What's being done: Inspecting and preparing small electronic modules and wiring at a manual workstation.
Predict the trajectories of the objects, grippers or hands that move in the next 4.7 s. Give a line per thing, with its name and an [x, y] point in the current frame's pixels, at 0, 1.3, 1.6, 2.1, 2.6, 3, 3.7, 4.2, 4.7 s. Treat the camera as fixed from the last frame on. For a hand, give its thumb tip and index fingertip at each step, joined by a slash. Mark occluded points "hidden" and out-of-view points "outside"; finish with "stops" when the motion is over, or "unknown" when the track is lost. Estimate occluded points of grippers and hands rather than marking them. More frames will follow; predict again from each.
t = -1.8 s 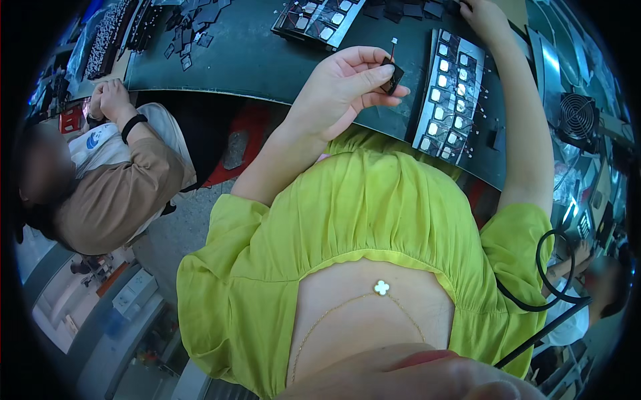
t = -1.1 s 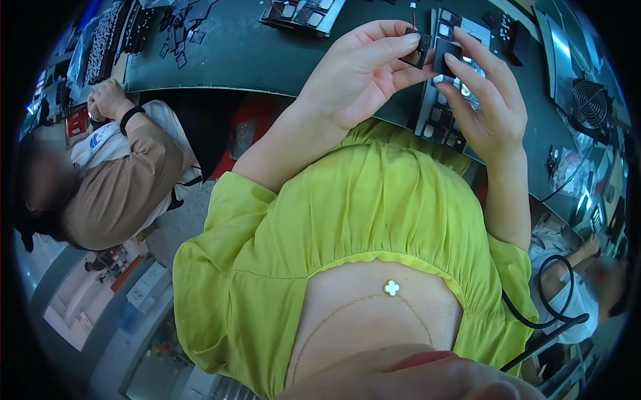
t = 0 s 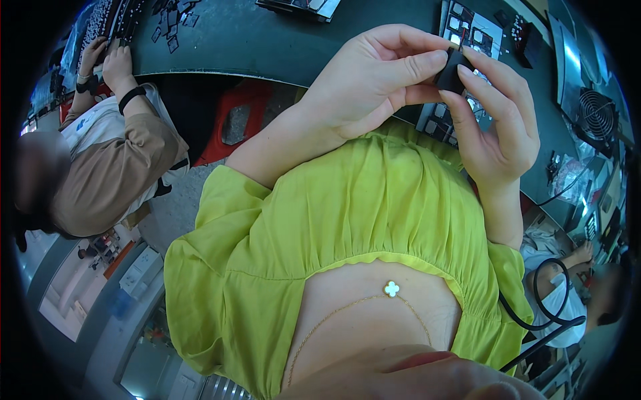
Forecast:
small black wired speaker module: [449, 68] [468, 37] [483, 42] [503, 71] [510, 75] [538, 123] [525, 106] hidden hidden
black square cover: [457, 72] [470, 42] [485, 47] [504, 76] [511, 81] [535, 124] [525, 109] hidden hidden
left hand: [436, 55]/[446, 46] [452, 33]/[456, 20] [469, 51]/[474, 37] [483, 71]/[493, 60] [496, 71]/[502, 55] [526, 118]/[536, 103] [447, 13]/[454, 12] [430, 15]/[439, 12] [468, 38]/[468, 27]
right hand: [451, 96]/[464, 76] [471, 51]/[482, 44] [494, 58]/[503, 51] [516, 77]/[523, 66] [514, 88]/[518, 82] [536, 128]/[543, 128] [536, 112]/[540, 108] [509, 40]/[510, 32] [515, 63]/[512, 51]

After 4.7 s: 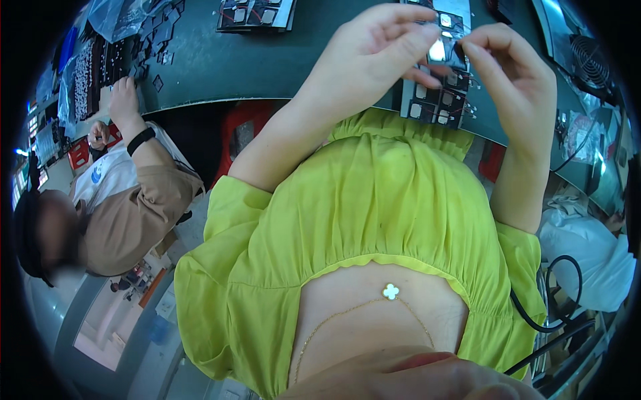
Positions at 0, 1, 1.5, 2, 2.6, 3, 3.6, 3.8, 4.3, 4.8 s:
small black wired speaker module: [442, 50] [438, 116] [439, 118] [436, 102] [443, 116] [437, 113] [363, 81] [368, 73] [427, 67] [423, 45]
black square cover: hidden hidden hidden hidden hidden hidden outside outside [478, 60] [491, 75]
left hand: [405, 42]/[405, 28] [431, 110]/[442, 106] [433, 117]/[441, 108] [434, 111]/[436, 97] [437, 117]/[440, 107] [436, 117]/[441, 101] [356, 83]/[361, 65] [360, 77]/[372, 58] [426, 70]/[448, 73] [409, 53]/[426, 36]
right hand: [464, 50]/[458, 37] [463, 112]/[455, 114] [464, 119]/[448, 120] [459, 109]/[452, 106] [462, 110]/[456, 115] [474, 112]/[466, 86] outside outside [508, 99]/[501, 71] [459, 121]/[472, 106]

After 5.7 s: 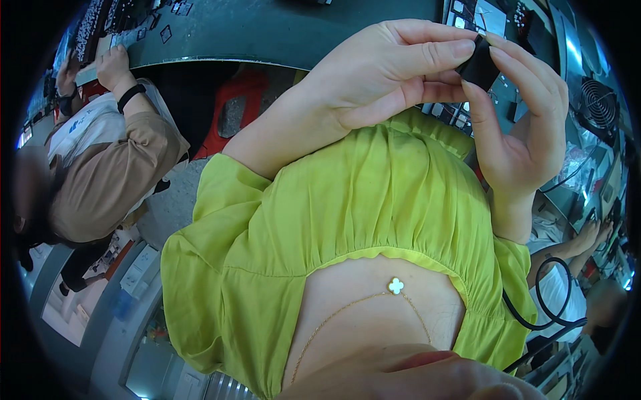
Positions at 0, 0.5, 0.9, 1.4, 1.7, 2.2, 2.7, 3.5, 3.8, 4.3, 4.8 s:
small black wired speaker module: [472, 60] [477, 53] [477, 53] [488, 57] [483, 44] [527, 108] hidden hidden hidden hidden hidden
black square cover: [482, 66] [485, 57] [482, 58] [490, 62] [483, 48] [528, 111] hidden hidden hidden hidden hidden
small black wired speaker module: hidden hidden hidden hidden hidden hidden [503, 43] [491, 81] [491, 89] [485, 95] [489, 107]
left hand: [460, 46]/[478, 45] [479, 40]/[493, 38] [473, 54]/[479, 32] [465, 55]/[473, 34] [485, 51]/[492, 36] [450, 27]/[455, 18] [445, 32]/[450, 22] [496, 85]/[501, 72] [492, 89]/[497, 78] [491, 92]/[495, 87] [503, 100]/[506, 96]
right hand: [478, 82]/[495, 68] [490, 77]/[496, 60] [483, 72]/[506, 54] [501, 65]/[510, 48] [495, 54]/[499, 48] [540, 114]/[543, 107] [513, 60]/[515, 57] [513, 82]/[513, 76] [508, 84]/[511, 80] [508, 92]/[510, 90] [509, 107]/[513, 107]

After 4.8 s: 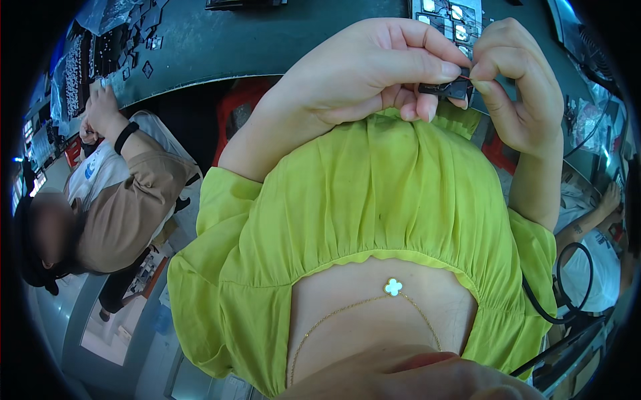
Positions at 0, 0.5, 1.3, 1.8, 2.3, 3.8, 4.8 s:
small black wired speaker module: [447, 83] [446, 87] [446, 79] [443, 61] [388, 27] [418, 8] [427, 56]
black square cover: hidden hidden hidden hidden outside [480, 24] [436, 57]
left hand: [461, 70]/[468, 63] [456, 74]/[464, 69] [457, 76]/[464, 67] [440, 59]/[446, 46] [381, 21]/[376, 3] outside [417, 56]/[422, 42]
right hand: [473, 76]/[476, 76] [470, 81]/[469, 74] [466, 83]/[470, 81] [460, 59]/[462, 60] outside [474, 47]/outside [439, 71]/[424, 35]

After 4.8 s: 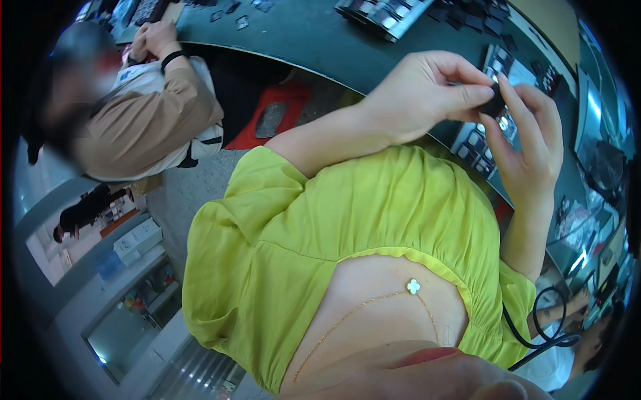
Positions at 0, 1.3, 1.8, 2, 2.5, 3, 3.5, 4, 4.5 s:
small black wired speaker module: [489, 99] [464, 79] [561, 158] [529, 161] [521, 158] stops
black square cover: [495, 102] [465, 84] [560, 158] [528, 163] [520, 160] stops
left hand: [483, 95]/[488, 89] [450, 74]/[456, 71] [417, 40]/[427, 44] [416, 62]/[420, 56] [400, 59]/[404, 43] [382, 51]/[383, 37] [396, 59]/[403, 48] [399, 71]/[406, 58] [405, 74]/[410, 59]
right hand: [491, 116]/[495, 81] [455, 78]/[465, 78] [567, 163]/[566, 157] [537, 166]/[536, 161] [522, 165]/[529, 162] [519, 166]/[522, 166] [518, 166]/[521, 164] [525, 167]/[525, 161] [532, 160]/[533, 154]

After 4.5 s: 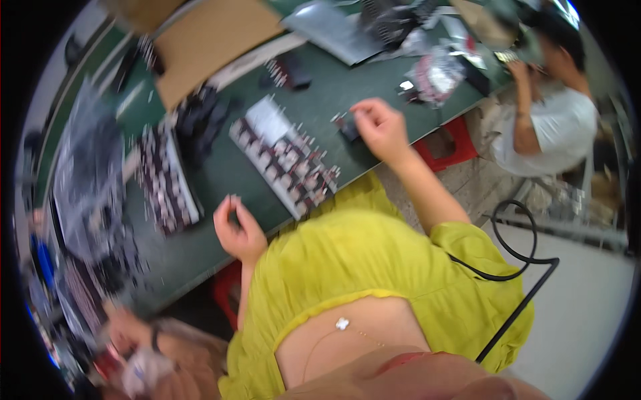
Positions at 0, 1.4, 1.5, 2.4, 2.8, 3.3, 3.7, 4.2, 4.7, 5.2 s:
left hand: [240, 208]/[230, 200] [258, 162]/[260, 147] [262, 161]/[265, 149] [269, 173]/[268, 159] [264, 169]/[265, 155] [267, 169]/[269, 158] [264, 165]/[269, 156] [265, 164]/[273, 158] [273, 167]/[273, 158] [264, 178]/[261, 168]
right hand: [360, 117]/[355, 113] [280, 161]/[268, 154] [288, 164]/[272, 157] [270, 160]/[271, 157] [265, 155]/[266, 153] [271, 154]/[272, 151] [280, 152]/[280, 148] [281, 151]/[280, 150] [276, 158]/[277, 156] [277, 125]/[279, 123]

